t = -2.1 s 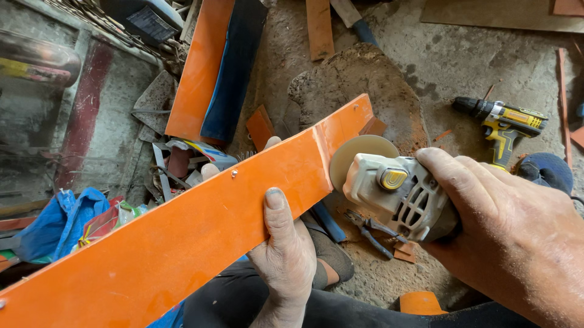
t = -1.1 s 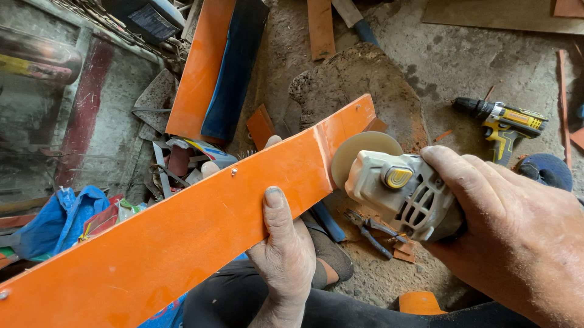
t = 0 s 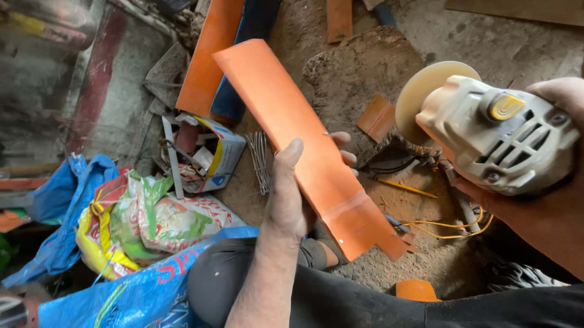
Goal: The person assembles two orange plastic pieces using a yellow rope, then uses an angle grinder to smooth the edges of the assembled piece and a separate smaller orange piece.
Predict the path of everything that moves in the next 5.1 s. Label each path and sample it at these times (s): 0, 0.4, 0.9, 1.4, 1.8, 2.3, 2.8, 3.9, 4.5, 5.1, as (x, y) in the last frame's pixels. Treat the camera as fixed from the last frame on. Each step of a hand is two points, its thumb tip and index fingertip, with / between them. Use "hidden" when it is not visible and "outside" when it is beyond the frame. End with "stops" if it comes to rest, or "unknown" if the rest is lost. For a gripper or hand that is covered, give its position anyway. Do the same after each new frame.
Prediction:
angle grinder: (493, 135) (418, 202) (396, 221) (393, 220) (393, 221) (395, 216) (393, 219) (390, 220) (386, 221) (394, 215)
long notched orange plastic piece: (306, 150) (319, 171) (305, 172) (311, 172) (314, 173) (315, 172) (309, 174) (327, 170) (328, 170) (314, 172)
left hand: (294, 138)/(342, 135) (298, 142)/(340, 144) (295, 137)/(342, 145) (298, 138)/(344, 140) (306, 138)/(346, 141) (307, 138)/(350, 139) (307, 144)/(361, 159) (316, 141)/(363, 145) (328, 137)/(376, 161) (302, 156)/(357, 154)
right hand: (444, 175)/(492, 95) (418, 233)/(444, 154) (421, 240)/(415, 174) (421, 238)/(410, 175) (421, 241)/(410, 174) (424, 240)/(411, 173) (419, 241)/(410, 173) (424, 245)/(408, 177) (424, 248)/(406, 176) (424, 242)/(414, 168)

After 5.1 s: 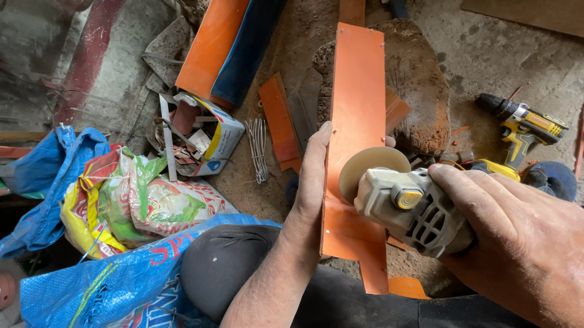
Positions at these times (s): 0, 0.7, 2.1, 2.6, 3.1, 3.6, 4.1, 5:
angle grinder: (409, 207) (463, 160) outside (579, 114) (510, 132) (473, 145) (467, 151) (415, 177)
long notched orange plastic piece: (356, 150) (333, 131) (362, 60) stops
small square orange plastic piece: (395, 110) (395, 110) (372, 118) (358, 117) (329, 119) (331, 112) (335, 110) (338, 109)
left hand: (321, 139)/(377, 143) (304, 113)/(355, 119) (375, 124)/(361, 112) (309, 81)/(364, 79) (255, 106)/(325, 68) (259, 107)/(324, 77) (258, 112)/(327, 80) (268, 129)/(317, 89)
right hand: (434, 237)/(438, 161) (459, 209)/(486, 142) (521, 166)/outside (511, 174)/outside (464, 190)/(522, 95) (441, 192)/(506, 104) (437, 196)/(504, 105) (417, 211)/(450, 130)

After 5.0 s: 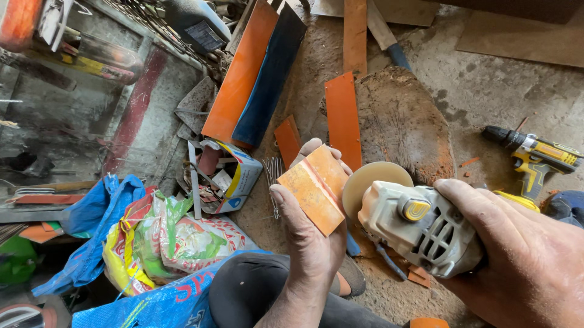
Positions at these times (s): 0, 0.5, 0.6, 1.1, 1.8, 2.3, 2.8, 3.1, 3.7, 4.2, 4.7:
angle grinder: (416, 224) (414, 224) (416, 224) (415, 225) (415, 223) (418, 222) (419, 223) (422, 220) (430, 215) (435, 213) (434, 217)
small square orange plastic piece: (318, 190) (318, 190) (319, 191) (320, 190) (321, 190) (327, 191) (332, 192) (333, 192) (342, 189) stops
left hand: (269, 192)/(315, 146) (271, 193)/(318, 146) (272, 192)/(318, 145) (272, 193)/(318, 146) (275, 191)/(321, 147) (284, 193)/(328, 148) (290, 195)/(334, 148) (294, 194)/(337, 148) (302, 187)/(346, 146) (310, 188)/(353, 152) (307, 190)/(352, 150)
right hand: (423, 258)/(443, 179) (423, 257)/(441, 179) (422, 256)/(443, 179) (424, 258)/(442, 179) (427, 254)/(444, 177) (427, 257)/(448, 176) (433, 256)/(449, 177) (433, 253)/(452, 177) (441, 247)/(464, 173) (444, 247)/(472, 171) (446, 249)/(471, 175)

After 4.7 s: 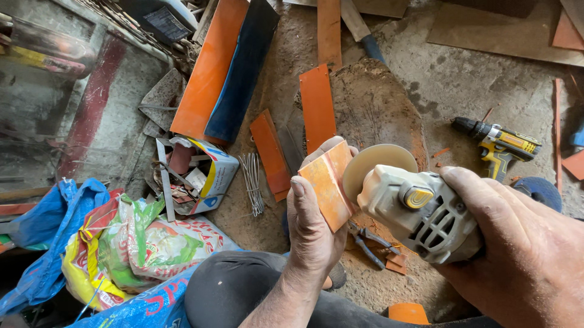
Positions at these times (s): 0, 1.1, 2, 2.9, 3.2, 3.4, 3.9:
angle grinder: (416, 209) (420, 206) (421, 204) (425, 202) (426, 203) (431, 199) (432, 197)
small square orange plastic piece: (329, 185) (334, 193) (337, 196) (343, 199) (344, 202) (348, 203) (349, 205)
left hand: (290, 187)/(334, 145) (297, 191)/(342, 150) (302, 191)/(348, 151) (307, 196)/(354, 155) (309, 198)/(358, 155) (310, 195)/(359, 155) (310, 196)/(364, 157)
right hand: (428, 240)/(450, 166) (428, 238)/(453, 161) (426, 236)/(456, 160) (428, 236)/(462, 158) (427, 239)/(463, 157) (428, 238)/(468, 155) (427, 237)/(467, 153)

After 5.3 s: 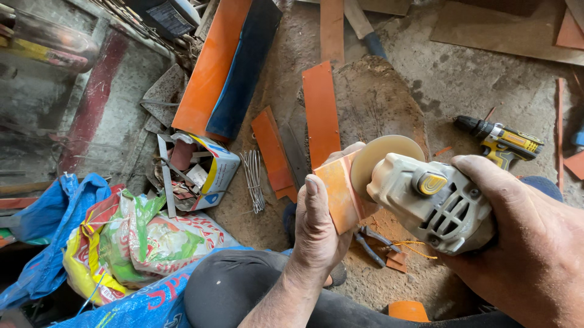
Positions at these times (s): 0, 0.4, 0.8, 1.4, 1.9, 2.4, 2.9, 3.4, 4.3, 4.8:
angle grinder: (428, 199) (431, 202) (417, 210) (413, 210) (417, 203) (426, 198) (439, 187) (427, 197) (415, 209) (414, 212)
small square orange plastic piece: (344, 192) (334, 180) (323, 176) (326, 178) (336, 182) (346, 193) (354, 199) (346, 191) (331, 173) (330, 172)
left hand: (307, 179)/(357, 151) (289, 170)/(342, 140) (277, 164)/(327, 133) (282, 167)/(332, 137) (293, 169)/(345, 143) (307, 175)/(361, 155) (319, 181)/(369, 167) (308, 172)/(360, 151) (285, 159)/(339, 136) (284, 155)/(337, 134)
right hand: (425, 232)/(460, 155) (424, 240)/(459, 159) (416, 240)/(443, 167) (417, 243)/(440, 169) (425, 244)/(447, 162) (429, 234)/(458, 153) (429, 223)/(475, 141) (429, 234)/(458, 153) (429, 247)/(442, 168) (430, 247)/(439, 169)

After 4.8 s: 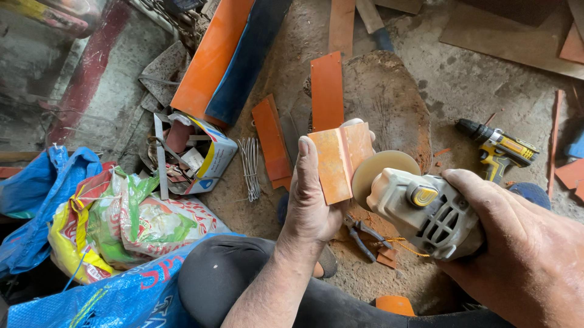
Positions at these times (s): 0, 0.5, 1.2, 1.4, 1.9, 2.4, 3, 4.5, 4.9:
angle grinder: (422, 210) (429, 201) (448, 192) (453, 187) (494, 166) (525, 129) (517, 118) (509, 144) (474, 171)
small square orange plastic piece: (342, 163) (352, 174) (364, 189) (364, 191) (351, 183) (391, 179) (392, 181) (359, 162) (345, 156)
left hand: (298, 140)/(351, 125) (311, 152)/(365, 139) (333, 165)/(383, 161) (333, 166)/(384, 162) (310, 154)/(369, 149) (359, 182)/(372, 147) (369, 165)/(389, 149) (323, 142)/(360, 127) (307, 144)/(344, 124)
right hand: (434, 245)/(453, 168) (439, 237)/(466, 162) (442, 230)/(484, 150) (439, 218)/(496, 144) (457, 203)/(509, 143) (477, 190)/(561, 105) (473, 181)/(549, 100) (469, 206)/(523, 122) (447, 219)/(505, 134)

